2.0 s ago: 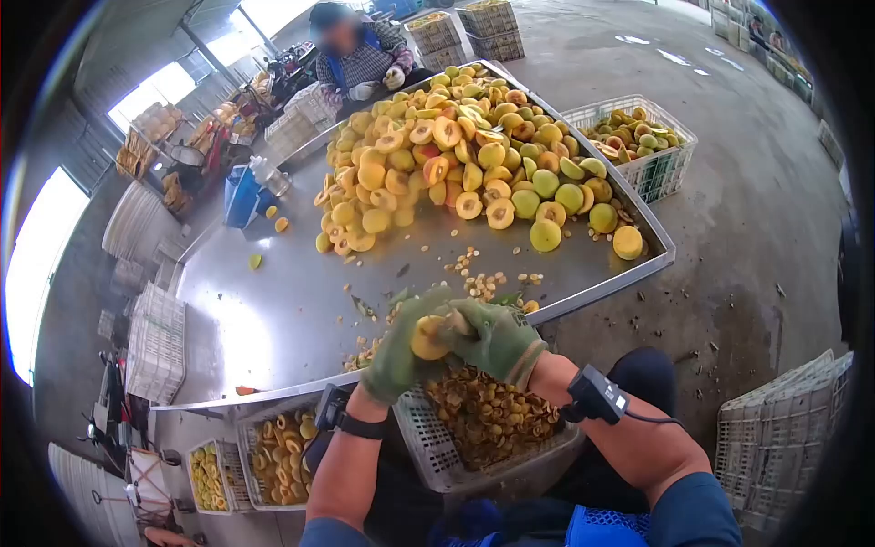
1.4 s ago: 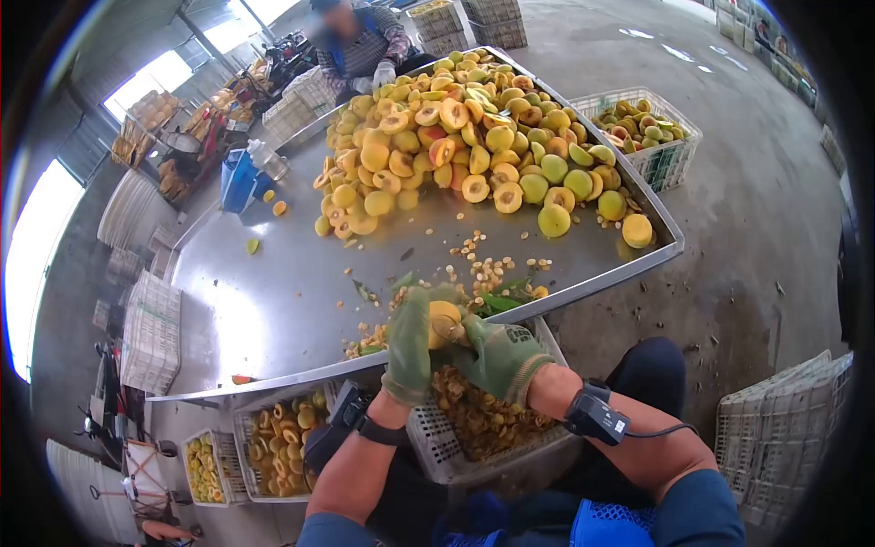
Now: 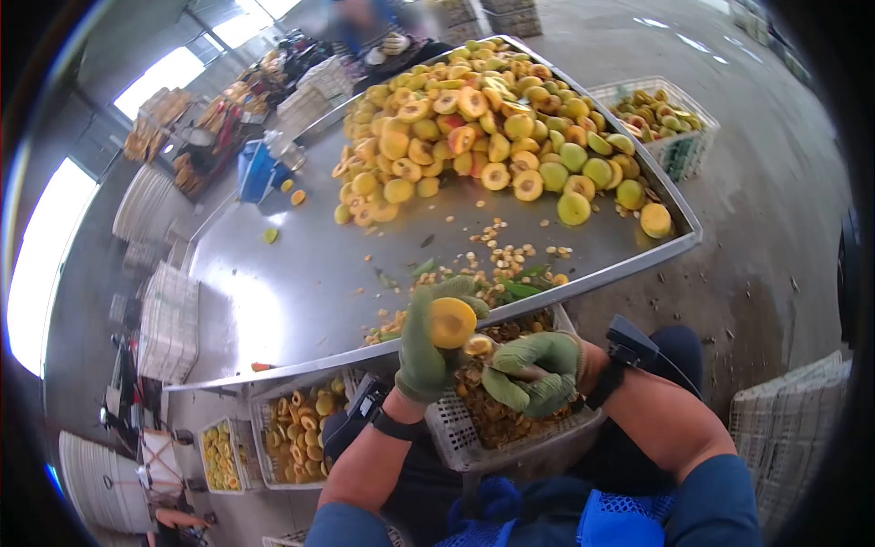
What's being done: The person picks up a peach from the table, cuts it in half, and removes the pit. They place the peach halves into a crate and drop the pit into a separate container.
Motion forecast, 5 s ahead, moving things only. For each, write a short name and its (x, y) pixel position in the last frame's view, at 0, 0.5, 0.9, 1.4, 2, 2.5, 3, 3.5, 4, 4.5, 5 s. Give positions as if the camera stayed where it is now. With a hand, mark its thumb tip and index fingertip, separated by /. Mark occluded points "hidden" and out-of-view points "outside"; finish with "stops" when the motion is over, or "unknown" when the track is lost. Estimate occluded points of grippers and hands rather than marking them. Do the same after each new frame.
yellow peach half: (383, 209) (383, 209) (383, 209) (416, 233) (467, 312) (474, 328) (478, 331) (478, 327) (481, 322) (479, 323) (489, 322)
metal pitting knife: (500, 358) (509, 355) (515, 353) (519, 310) (506, 280) (496, 337) (492, 348) hidden hidden hidden hidden
left hand: (424, 300)/(458, 287) (281, 379)/(278, 374) (366, 213)/(353, 214) (414, 230)/(420, 223) (442, 289)/(473, 295) (454, 311)/(474, 299) (466, 316)/(476, 305) (465, 313)/(471, 303) (471, 314)/(473, 303) (468, 312)/(468, 298) (481, 315)/(484, 302)
right hand: (492, 351)/(510, 396) (495, 386)/(530, 387) (509, 372)/(514, 362) (502, 335)/(513, 331) (492, 298)/(501, 292) (494, 350)/(502, 341) (485, 360)/(500, 345) (480, 361)/(493, 353) (484, 358)/(497, 350) (480, 356)/(490, 351) (497, 358)/(509, 340)

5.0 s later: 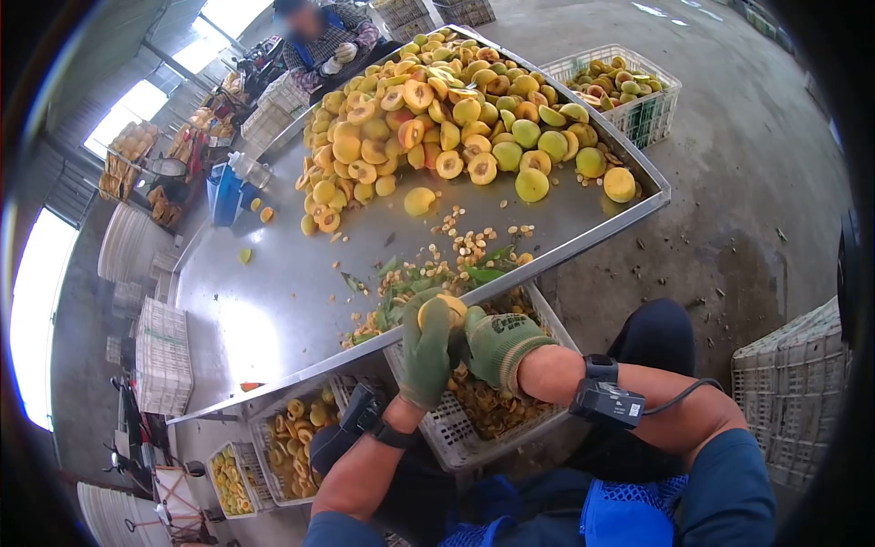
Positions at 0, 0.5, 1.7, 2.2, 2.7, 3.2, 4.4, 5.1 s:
yellow peach half: (446, 312) (442, 311) (436, 311) (433, 318) (429, 322) (434, 338) (453, 320) (449, 319)
metal pitting knife: hidden hidden (453, 325) (448, 343) (450, 333) (454, 343) hidden hidden
left hand: (438, 305)/(442, 292) (438, 305)/(447, 293) (413, 307)/(431, 287) (407, 308)/(426, 292) (399, 298)/(433, 291) (429, 324)/(448, 310) (442, 308)/(456, 300) (443, 306)/(453, 297)
right hand: (464, 348)/(476, 328) (469, 346)/(477, 329) (449, 351)/(450, 339) (436, 370)/(429, 363) (450, 348)/(456, 332) (463, 348)/(468, 332) (476, 348)/(480, 330) (469, 347)/(476, 331)

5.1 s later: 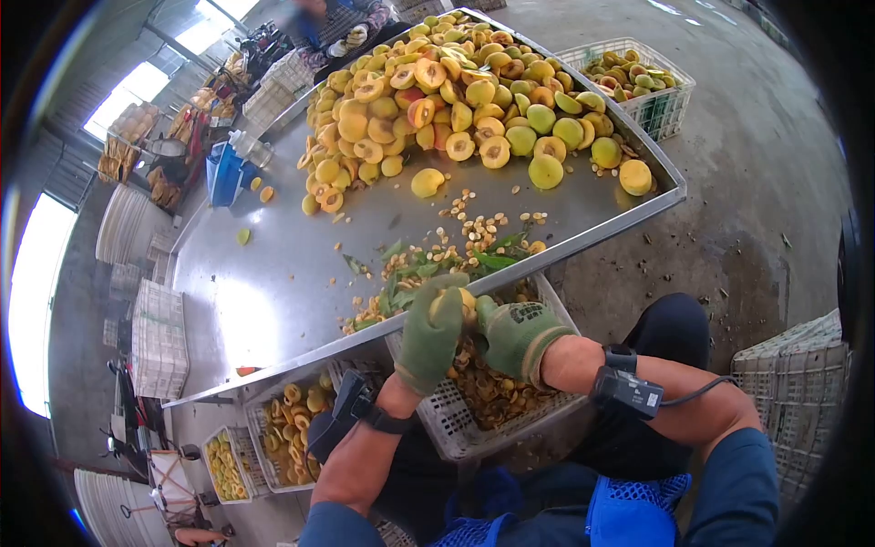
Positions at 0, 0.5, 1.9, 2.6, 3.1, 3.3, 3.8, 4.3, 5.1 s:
yellow peach half: (459, 308) (451, 310) (459, 324) (456, 313) (446, 312) (448, 307) (443, 327) (447, 318) (438, 315)
left hand: (454, 294)/(464, 284) (417, 290)/(453, 275) (422, 299)/(460, 285) (426, 300)/(451, 279) (428, 315)/(437, 280) (433, 315)/(437, 278) (409, 309)/(435, 278) (435, 314)/(439, 287) (414, 312)/(433, 281)
right hand: (479, 337)/(486, 321) (467, 338)/(477, 312) (464, 336)/(474, 317) (460, 341)/(482, 332) (456, 339)/(442, 340) (461, 343)/(450, 336) (461, 344)/(483, 339) (454, 346)/(456, 352) (446, 344)/(443, 340)

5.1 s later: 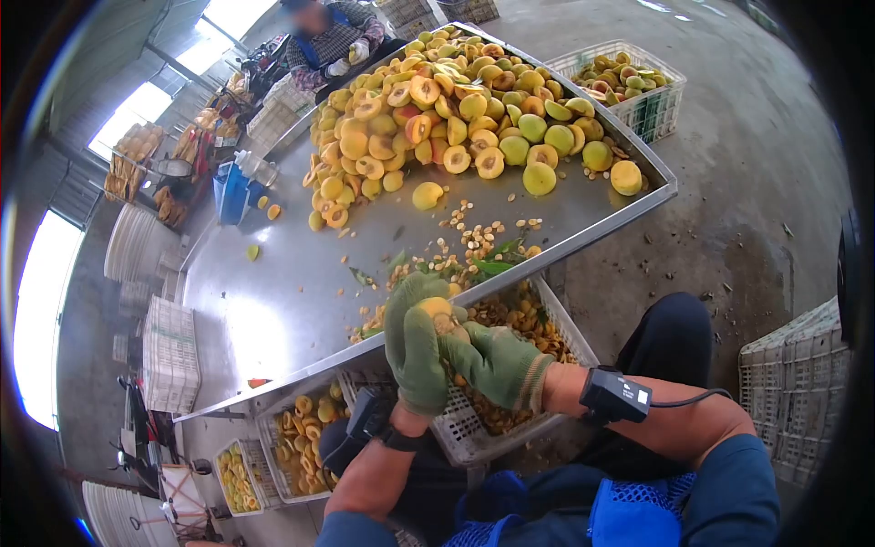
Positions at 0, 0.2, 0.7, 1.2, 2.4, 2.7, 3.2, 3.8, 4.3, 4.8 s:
yellow peach half: (435, 316) (434, 326) (431, 325) (424, 316) (446, 322) (446, 321) (452, 320) (463, 322) (471, 319) (470, 309)
left hand: (413, 314)/(430, 285) (396, 303)/(430, 285) (393, 304)/(425, 288) (386, 299)/(414, 282) (434, 309)/(439, 298) (428, 306)/(438, 297) (429, 307)/(439, 293) (442, 307)/(452, 299) (456, 313)/(464, 304) (460, 316)/(458, 292)
right hand: (444, 344)/(443, 342) (449, 350)/(458, 338) (451, 335)/(452, 351) (467, 321)/(467, 352) (453, 350)/(469, 346) (453, 349)/(468, 343) (453, 348)/(460, 356) (457, 354)/(464, 364) (455, 357)/(473, 372) (461, 353)/(462, 362)

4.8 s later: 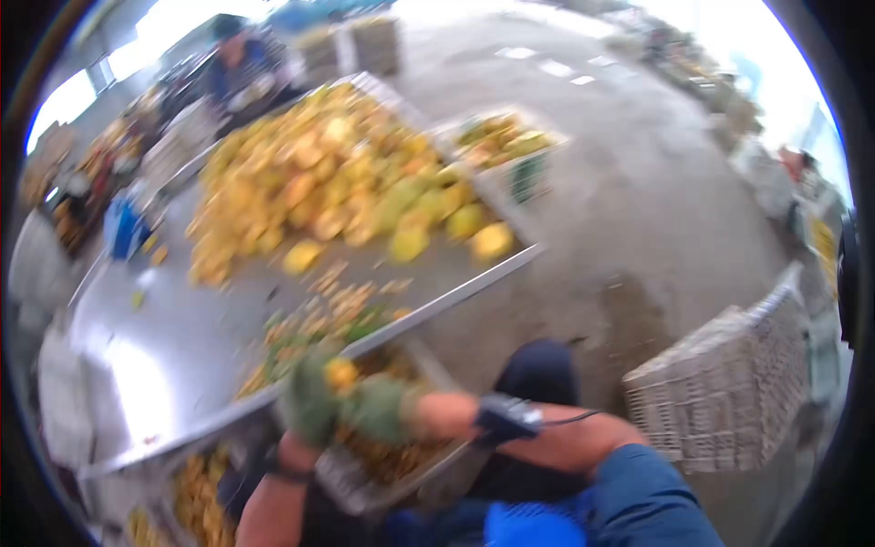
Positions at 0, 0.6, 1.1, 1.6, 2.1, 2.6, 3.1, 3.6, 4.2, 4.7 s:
metal pitting knife: hidden (344, 386) (341, 393) (341, 391) (346, 395) (341, 393) hidden hidden hidden (352, 420)
left hand: (331, 380)/(328, 358) (298, 354)/(332, 351) (315, 357)/(336, 359) (316, 355)/(336, 355) (326, 356)/(342, 362) (306, 352)/(333, 352) (304, 355)/(333, 353) (317, 352)/(340, 356) (311, 365)/(328, 345) (298, 384)/(321, 347)
right hand: (336, 414)/(339, 422) (330, 399)/(340, 401) (328, 407)/(337, 409) (328, 404)/(339, 405) (334, 408)/(340, 410) (330, 406)/(337, 406) (319, 400)/(343, 431) (317, 400)/(345, 430) (313, 396)/(339, 434) (326, 395)/(345, 443)

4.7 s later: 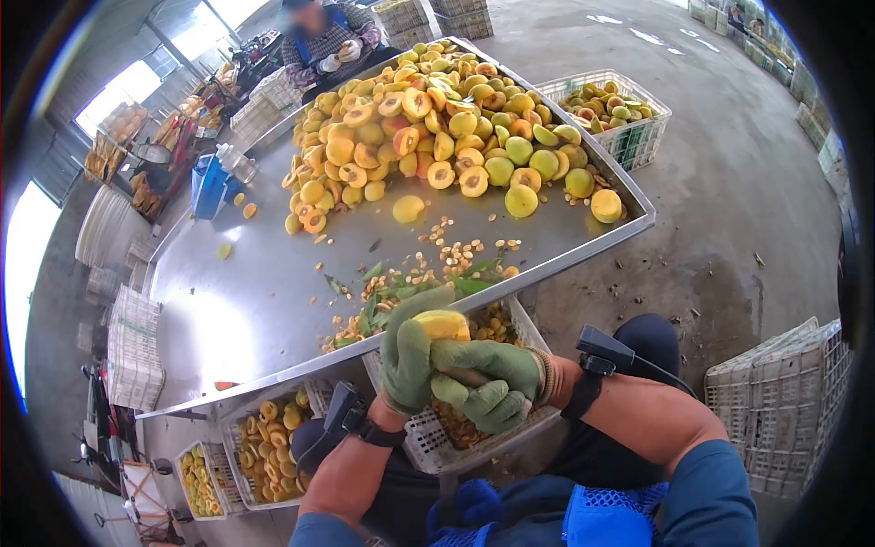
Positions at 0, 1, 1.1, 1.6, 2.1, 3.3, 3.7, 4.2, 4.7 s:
yellow peach half: (442, 328) (412, 320) (407, 322) (214, 383) hidden hidden hidden hidden hidden
yellow peach half: (407, 209) (407, 209) (407, 209) (407, 209) (407, 209) (404, 203) (404, 274) (410, 302) (421, 308)
metal pitting knife: (465, 375) (459, 384) (481, 381) hidden hidden (508, 278) (449, 281) (439, 302) (442, 306)
left hand: (414, 331)/(438, 294) (392, 313)/(423, 302) (373, 307)/(412, 303) (193, 393)/(203, 366) (284, 448)/(280, 444) (397, 188)/(408, 191) (397, 263)/(410, 243) (391, 285)/(413, 271) (402, 291)/(420, 278)
right hand: (440, 345)/(453, 399) (446, 381)/(474, 423) (454, 390)/(488, 413) (467, 404)/(489, 397) (486, 411)/(505, 391) (492, 289)/(495, 307) (437, 298)/(451, 302) (435, 319)/(450, 306) (437, 324)/(455, 316)

